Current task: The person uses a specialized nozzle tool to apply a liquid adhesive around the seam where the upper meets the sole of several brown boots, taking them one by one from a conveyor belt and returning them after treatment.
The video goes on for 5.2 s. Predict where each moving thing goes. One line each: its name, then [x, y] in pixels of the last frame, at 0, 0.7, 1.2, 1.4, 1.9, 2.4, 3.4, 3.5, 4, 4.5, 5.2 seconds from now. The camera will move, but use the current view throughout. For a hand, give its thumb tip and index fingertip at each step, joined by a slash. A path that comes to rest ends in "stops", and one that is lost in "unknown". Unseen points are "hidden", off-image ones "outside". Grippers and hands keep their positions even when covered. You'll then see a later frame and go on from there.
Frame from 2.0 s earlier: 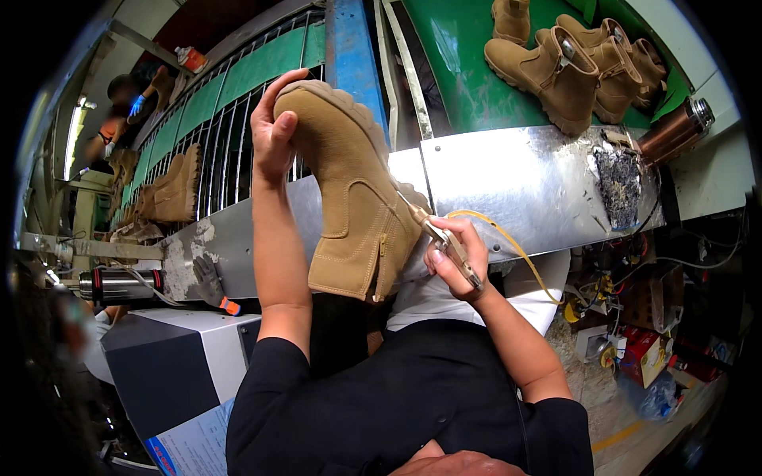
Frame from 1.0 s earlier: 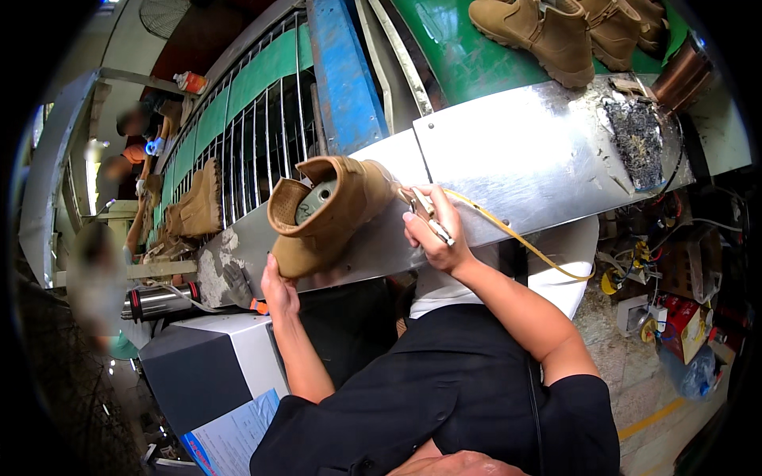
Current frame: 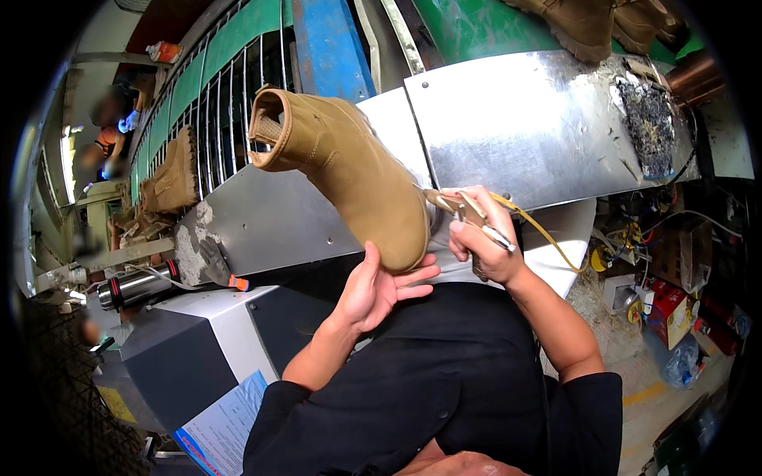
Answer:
metal adhesive nozzle gun: [470, 215] [522, 242] [517, 218] [515, 194] [473, 195] [592, 174] [609, 163] [615, 163] [622, 165] [626, 165] [608, 160]
brown suede boot: [348, 176] [356, 195] [360, 203] [360, 203] [372, 205] [373, 195] outside stops
brown suede boot: [171, 178] [171, 178] [171, 178] [171, 178] [171, 178] [171, 178] [171, 178] [171, 178] [188, 164] [185, 153] [313, 149]
left hand: [366, 237]/[416, 239] [432, 198]/[490, 221] [400, 319]/[420, 246] [272, 344]/[235, 267] [321, 244]/[313, 210] [298, 205]/[307, 184] [359, 72]/[353, 52] [263, 131]/[250, 122] [190, 178]/[188, 203] [187, 165]/[192, 166] [287, 199]/[281, 170]
right hand: [455, 225]/[446, 202] [503, 252]/[505, 216] [505, 222]/[502, 191] [501, 197]/[493, 173] [462, 202]/[460, 169] [579, 176]/[585, 144] [601, 167]/[614, 138] [606, 167]/[619, 139] [615, 159]/[629, 136] [617, 156]/[633, 136] [595, 153]/[609, 132]

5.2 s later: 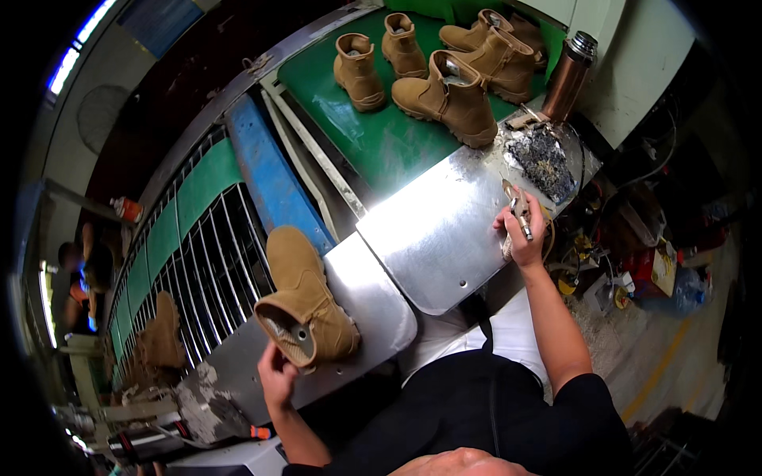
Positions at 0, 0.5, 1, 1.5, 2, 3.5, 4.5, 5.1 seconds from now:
metal adhesive nozzle gun: [519, 211] [508, 208] [498, 248] [380, 254] [410, 304] [396, 319] [481, 312] [466, 322]
brown suede boot: [306, 300] [305, 322] [327, 369] [308, 332] [302, 317] [331, 330] [342, 319] [355, 330]
left hand: [289, 347]/[274, 324] [238, 257]/[256, 249] [310, 297]/[260, 242] [287, 266]/[258, 217] [235, 269]/[233, 224] [347, 397]/[370, 385] [406, 327]/[451, 325] [406, 283]/[457, 276]
right hand: [507, 213]/[512, 189] [504, 215]/[505, 190] [494, 251]/[484, 228] [365, 275]/[340, 235] [406, 315]/[389, 292] [389, 326]/[378, 303] [469, 323]/[461, 310] [461, 329]/[457, 303]

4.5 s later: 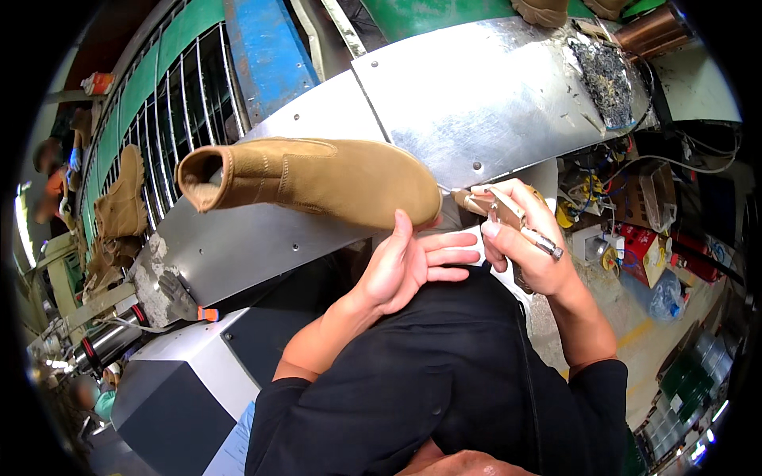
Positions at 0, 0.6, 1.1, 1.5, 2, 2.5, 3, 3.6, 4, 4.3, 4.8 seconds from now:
metal adhesive nozzle gun: [506, 217] [474, 221] [598, 110] [588, 103] [582, 99] [577, 101] [572, 103] [580, 95] [588, 97] [593, 109] [592, 121]
brown suede boot: [312, 178] [328, 197] [332, 185] [335, 160] outside stops
brown suede boot: [542, 11] [542, 11] [542, 11] [542, 11] [542, 11] outside outside outside stops
left hand: [397, 206]/[452, 218] [411, 146]/[474, 159] [226, 257]/[197, 218] [230, 142]/[234, 140] outside unknown
right hand: [488, 227]/[478, 204] [465, 228]/[468, 192] [595, 107]/[588, 83] [580, 100]/[582, 79] [573, 96]/[579, 77] [569, 99]/[575, 78] [565, 97]/[572, 78] [573, 94]/[575, 73] [578, 93]/[582, 73] [586, 108]/[591, 86] [585, 124]/[597, 103]

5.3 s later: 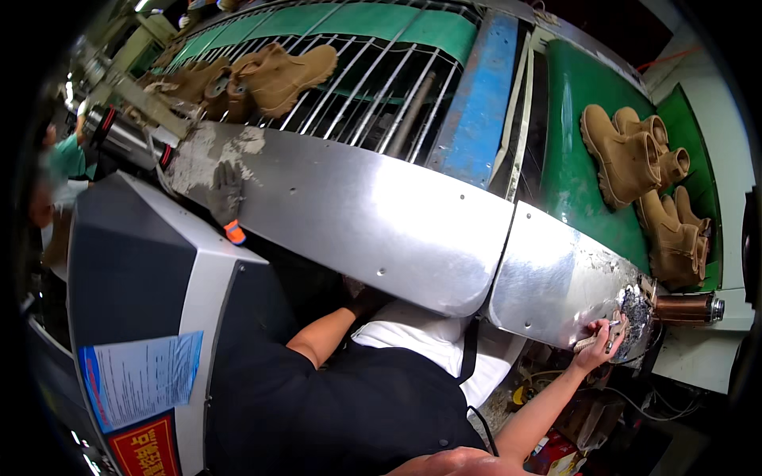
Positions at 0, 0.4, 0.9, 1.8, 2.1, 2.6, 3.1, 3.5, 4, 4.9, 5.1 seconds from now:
brown suede boot: [283, 77] [283, 77] [295, 74] [334, 189] [345, 215] [336, 215] [335, 220] [329, 222] [337, 222] [344, 227] [362, 231]
left hand: [397, 292]/[396, 287] [392, 320]/[387, 310] [296, 65]/[278, 53] [313, 231]/[306, 215] [344, 282]/[331, 261] [338, 279]/[325, 257] [335, 269]/[320, 255] [329, 273]/[319, 259] [335, 274]/[315, 264] [324, 323]/[329, 288] [390, 285]/[409, 234]

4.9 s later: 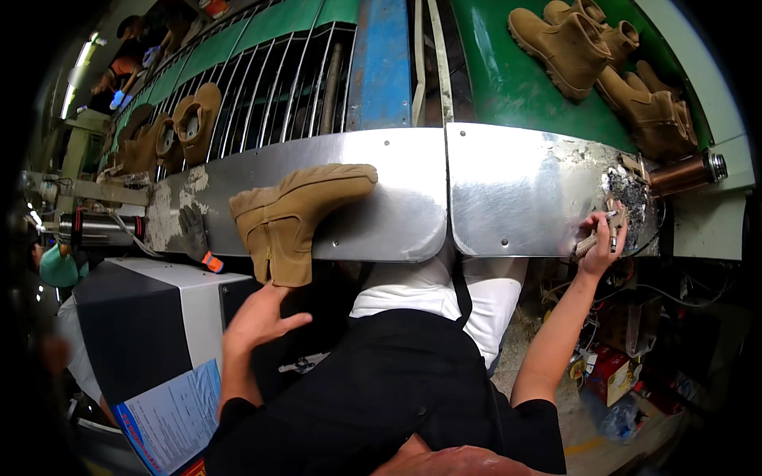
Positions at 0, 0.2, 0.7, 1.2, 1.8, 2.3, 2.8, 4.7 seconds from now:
metal adhesive nozzle gun: [610, 226] [610, 227] [609, 220] [503, 236] [466, 209] [458, 242] [428, 226] [488, 255]
brown suede boot: [293, 217] [291, 211] [295, 207] [371, 191] [375, 163] [342, 184] [315, 193] [354, 211]
left hand: [309, 310]/[301, 276] [341, 249]/[332, 195] [258, 208]/[212, 136] [358, 147]/[340, 70] [344, 89]/[340, 45] [273, 98]/[282, 78] [246, 210]/[258, 208] [434, 258]/[459, 229]
right hand: [604, 219]/[616, 201] [604, 219]/[616, 201] [596, 214]/[608, 198] [481, 254]/[488, 188] [452, 219]/[452, 181] [446, 251]/[447, 220] [417, 230]/[420, 200] [479, 261]/[483, 234]

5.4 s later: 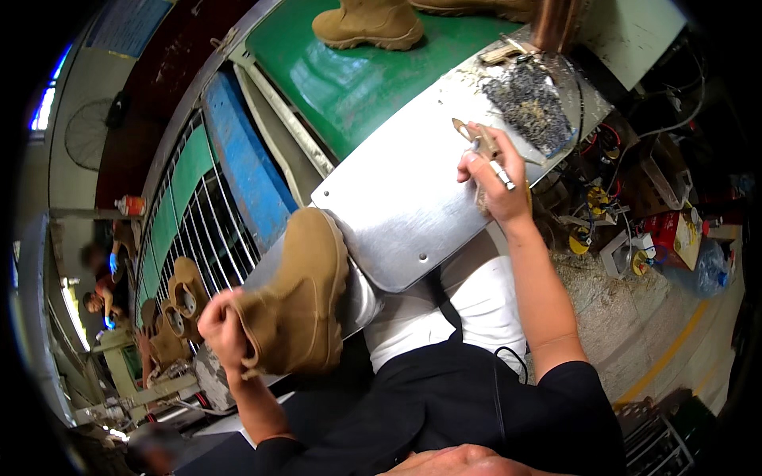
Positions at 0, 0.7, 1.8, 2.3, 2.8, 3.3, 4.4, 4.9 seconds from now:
metal adhesive nozzle gun: [486, 151] [490, 147] [517, 143] [512, 135] [509, 134] [491, 148] [270, 276] [362, 292]
brown suede boot: [298, 300] [333, 52] stops
brown suede boot: [188, 294] [188, 294] [188, 294] [199, 289] [272, 317] [288, 336] [259, 314] [260, 300]
left hand: [232, 300]/[237, 291] [177, 464]/[151, 471] [92, 303]/[84, 296] [211, 262]/[207, 261] [306, 361]/[298, 345] [314, 304]/[284, 279] [216, 288]/[193, 243] [195, 276]/[194, 233]
right hand: [470, 157]/[468, 132] [476, 153]/[474, 126] [502, 144]/[503, 115] [498, 136]/[501, 106] [495, 140]/[497, 111] [479, 155]/[478, 126] [273, 295]/[238, 261] [359, 304]/[340, 278]

